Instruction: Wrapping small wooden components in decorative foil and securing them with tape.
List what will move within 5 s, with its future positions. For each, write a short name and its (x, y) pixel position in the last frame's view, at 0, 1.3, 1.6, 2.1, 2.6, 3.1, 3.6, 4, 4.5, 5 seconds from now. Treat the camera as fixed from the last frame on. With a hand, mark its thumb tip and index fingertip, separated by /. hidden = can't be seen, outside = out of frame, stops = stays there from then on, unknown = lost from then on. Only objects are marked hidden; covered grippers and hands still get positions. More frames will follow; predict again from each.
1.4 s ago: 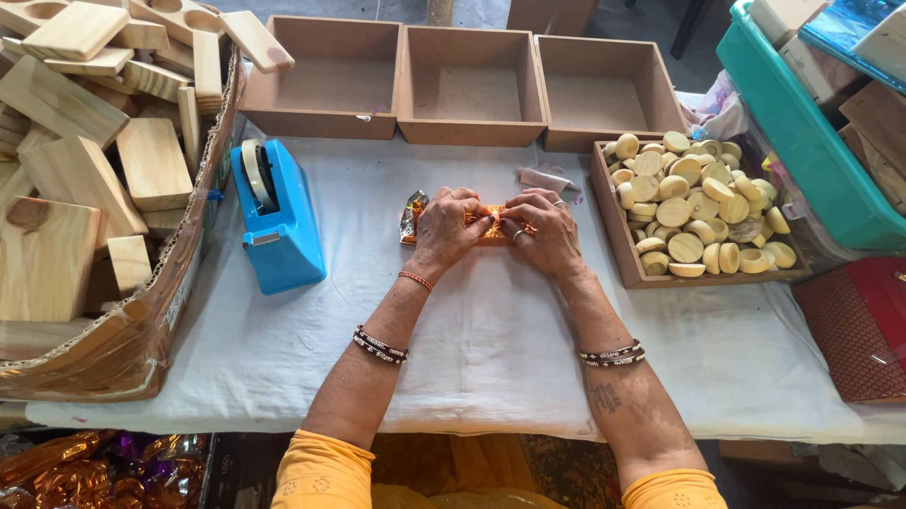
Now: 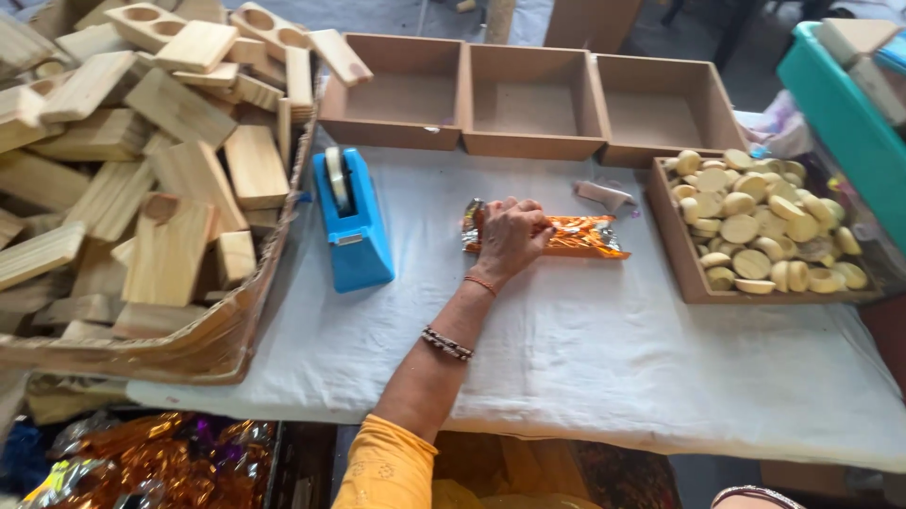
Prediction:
blue tape dispenser: (353, 222) (366, 223) (363, 219) (519, 220) (880, 423) (868, 368) (858, 366) stops
right hand: (628, 507)/(638, 457) (367, 276)/(423, 214) (364, 269)/(422, 220) (616, 266)/(637, 197) outside (825, 398)/outside (892, 412)/outside outside (873, 357)/(878, 373) (900, 358)/(890, 359)

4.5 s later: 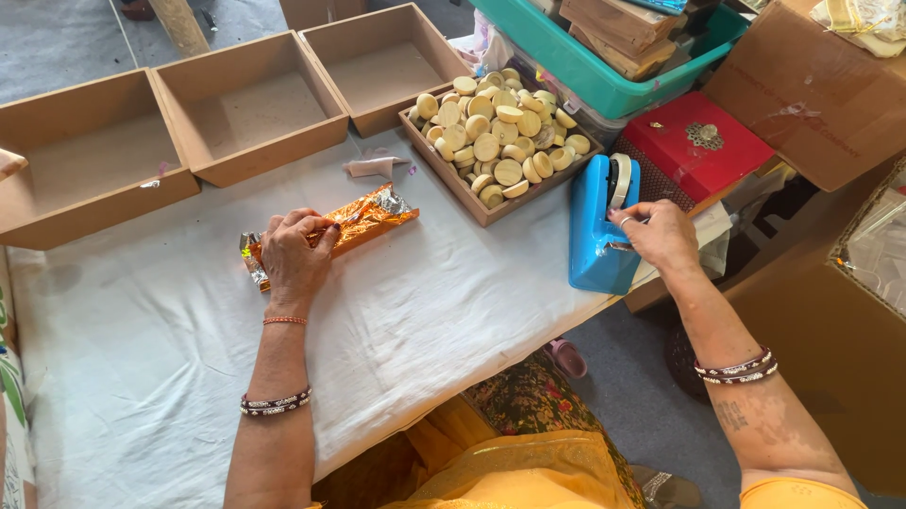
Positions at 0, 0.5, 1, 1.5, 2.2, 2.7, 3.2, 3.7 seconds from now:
strip of clear tape: hidden hidden hidden hidden hidden (640, 230) (628, 267) hidden
right hand: (612, 213)/(622, 222) (631, 203)/(626, 207) (646, 205)/(645, 206) (639, 212)/(643, 210) (632, 203)/(634, 207) (652, 241)/(655, 254) (631, 281)/(628, 292) (575, 331)/(575, 341)

